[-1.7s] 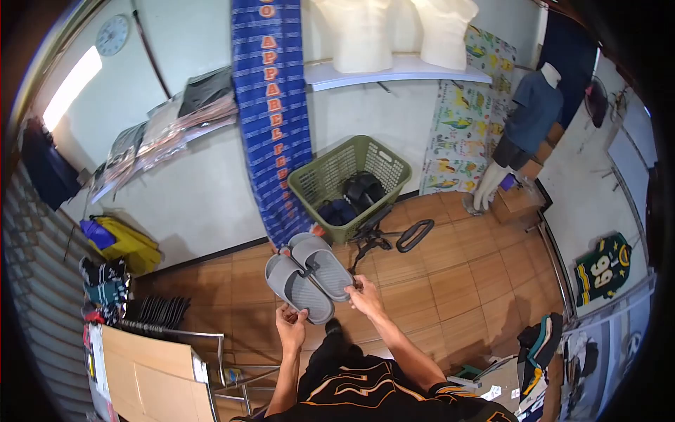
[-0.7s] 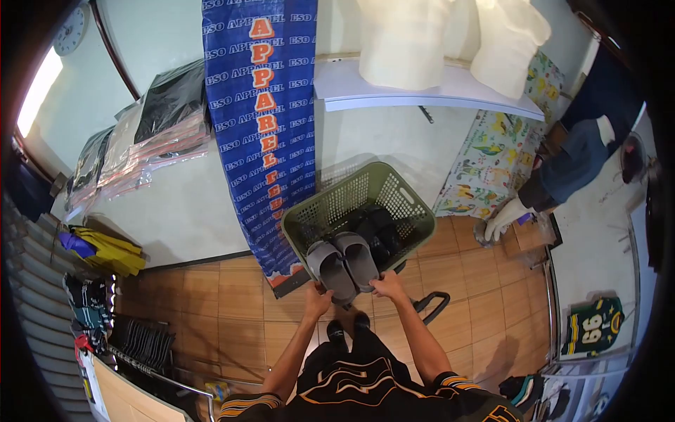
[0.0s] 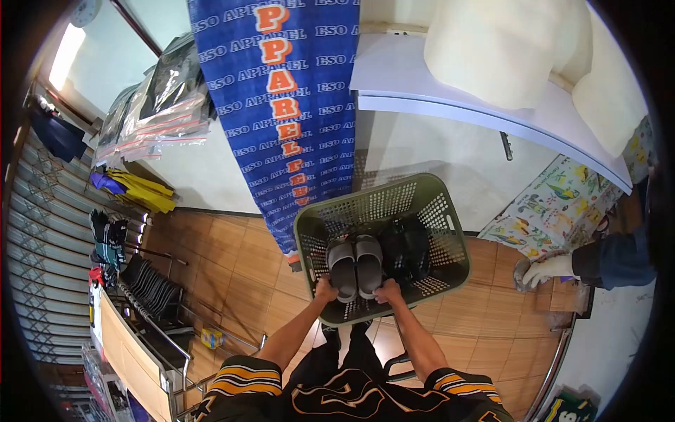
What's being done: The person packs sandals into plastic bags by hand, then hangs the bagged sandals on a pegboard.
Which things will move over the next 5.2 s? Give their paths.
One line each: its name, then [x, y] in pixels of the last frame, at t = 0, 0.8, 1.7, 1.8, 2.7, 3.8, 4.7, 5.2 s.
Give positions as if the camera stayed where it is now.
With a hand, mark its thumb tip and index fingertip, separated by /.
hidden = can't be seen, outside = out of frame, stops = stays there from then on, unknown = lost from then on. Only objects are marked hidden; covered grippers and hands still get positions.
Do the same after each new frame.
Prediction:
pair of black slide sandals: hidden hidden hidden hidden [100, 142] [100, 142] [100, 142] [101, 156]
left hand: [336, 285]/[328, 277] [343, 294]/[332, 284] [293, 328]/[292, 318] [288, 331]/[286, 321] [201, 328]/[200, 324] [111, 207]/[110, 204] [91, 163]/[89, 173] [92, 173]/[92, 172]
right hand: [373, 291]/[378, 293] [374, 287]/[380, 284] [310, 311]/[316, 302] [308, 312]/[314, 304] [221, 312]/[225, 301] [122, 208]/[124, 201] [93, 169]/[98, 159] [99, 170]/[104, 167]

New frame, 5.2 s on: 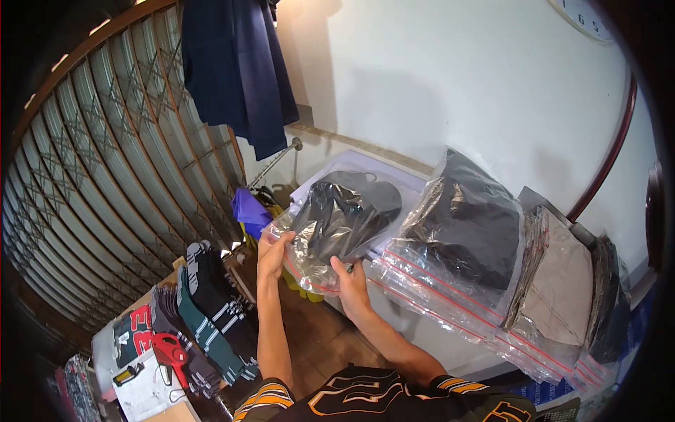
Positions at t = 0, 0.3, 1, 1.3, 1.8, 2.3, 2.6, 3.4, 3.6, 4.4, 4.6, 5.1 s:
pair of black slide sandals: [340, 219] [325, 235] [322, 386] outside outside hidden hidden outside outside outside stops
clear plastic zip bag with red strip: [335, 225] [323, 242] [328, 392] outside outside hidden hidden hidden hidden hidden hidden hidden
left hand: [293, 233]/[286, 221] [287, 267]/[283, 252] outside/[299, 418] outside outside unknown
right hand: [335, 258]/[341, 253] [334, 277]/[341, 261] [368, 410]/[358, 387] outside outside unknown

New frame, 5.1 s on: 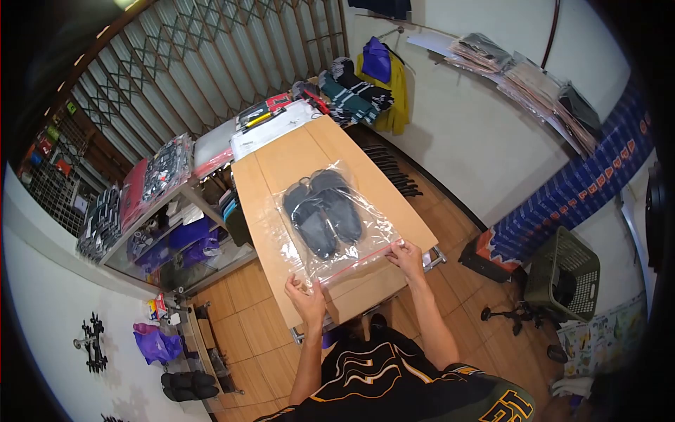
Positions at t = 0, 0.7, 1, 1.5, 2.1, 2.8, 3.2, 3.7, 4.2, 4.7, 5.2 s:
left hand: [317, 281]/[297, 276] [387, 251]/[384, 240] [385, 248]/[383, 240] [381, 244]/[376, 241] [388, 247]/[387, 241] [382, 237]/[380, 236] [379, 255]/[376, 247] [365, 258]/[361, 247] [337, 252]/[330, 247] [323, 261]/[318, 257] [294, 232]/[289, 229]
right hand: [393, 243]/[390, 245] [391, 245]/[388, 246] [389, 247]/[388, 247] [390, 248]/[389, 248] [395, 244]/[391, 246] [392, 247]/[391, 250] [387, 251]/[394, 245] [384, 252]/[396, 244] stops

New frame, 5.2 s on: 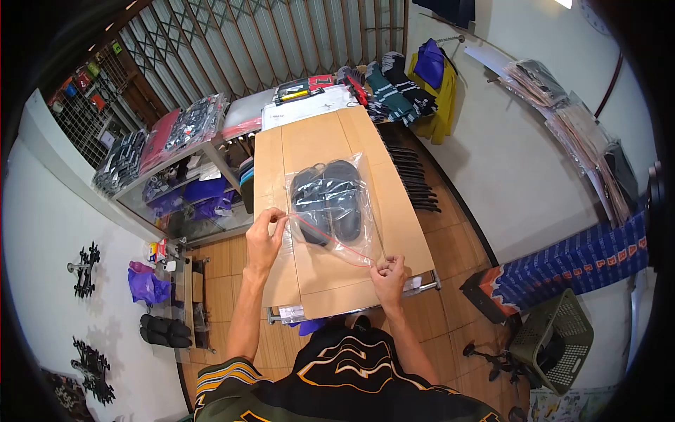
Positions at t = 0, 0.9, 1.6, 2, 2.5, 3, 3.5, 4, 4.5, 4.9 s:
pair of black slide sandals: [326, 202] [326, 202] [323, 199] [319, 207] [308, 252] [324, 264] [336, 265] [337, 257] [344, 254] [344, 254]
clear plastic zip bag with red strip: [331, 211] [329, 217] [330, 216] [322, 222] [313, 260] [303, 211] [254, 153] [244, 170] [270, 344] [208, 375]
left hand: [284, 218]/[279, 213] [316, 281]/[310, 275] [262, 289]/[257, 284] [256, 273]/[251, 266] [287, 192]/[286, 199] [272, 138]/[270, 141] [215, 81]/[216, 85] [242, 121]/[239, 118] [220, 295]/[208, 294] [158, 340]/[153, 337]
right hand: [375, 266]/[388, 259] [321, 232]/[327, 210] [309, 210]/[315, 186] [307, 218]/[313, 198] [295, 278]/[297, 258] [307, 298]/[309, 283] [319, 281]/[325, 265] [335, 283]/[343, 271] [384, 309]/[398, 287] [250, 346]/[256, 303]

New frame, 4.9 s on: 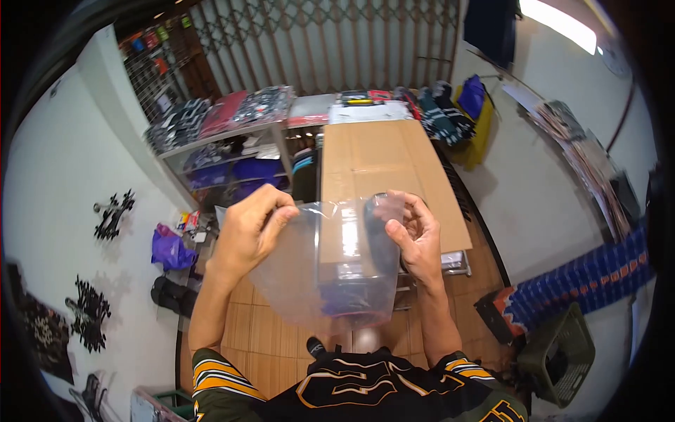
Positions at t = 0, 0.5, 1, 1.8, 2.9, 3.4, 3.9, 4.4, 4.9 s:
clear plastic zip bag with red strip: [327, 258] [217, 261] [215, 222] [260, 148] [310, 98] [312, 98] [313, 100] [311, 102] [312, 108]
left hand: [294, 209]/[287, 208] [169, 245]/[166, 245] [174, 204]/[177, 206] [233, 129]/[235, 132] [296, 77]/[298, 79] [296, 80]/[298, 81] [309, 91]/[310, 90] [303, 121]/[304, 120] [287, 98]/[296, 95]
right hand: [383, 224]/[389, 195] [245, 200]/[244, 204] [249, 180]/[248, 186] [294, 127]/[294, 130] [338, 72]/[339, 74] [312, 96]/[317, 91] [311, 111]/[314, 107] [316, 114]/[320, 110] [300, 130]/[302, 128]

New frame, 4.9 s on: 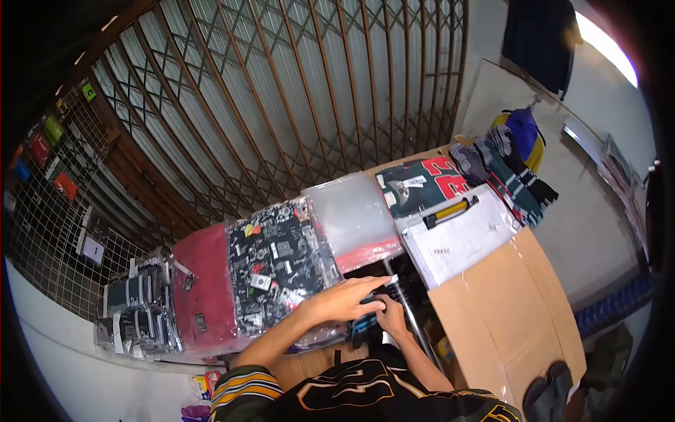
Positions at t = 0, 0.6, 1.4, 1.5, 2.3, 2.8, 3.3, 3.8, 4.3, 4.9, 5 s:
pair of black slide sandals: [548, 394] [548, 394] [548, 394] [548, 394] [548, 394] [548, 393] [595, 386] hidden hidden [609, 363] [609, 363]
left hand: [383, 307]/[389, 278] [352, 421]/[353, 400] outside outside outside outside/[526, 412] [584, 409]/[587, 397] unknown
right hand: [378, 304]/[378, 297] [384, 406]/[388, 397] outside outside outside/[573, 414] [563, 407]/[568, 397] unknown

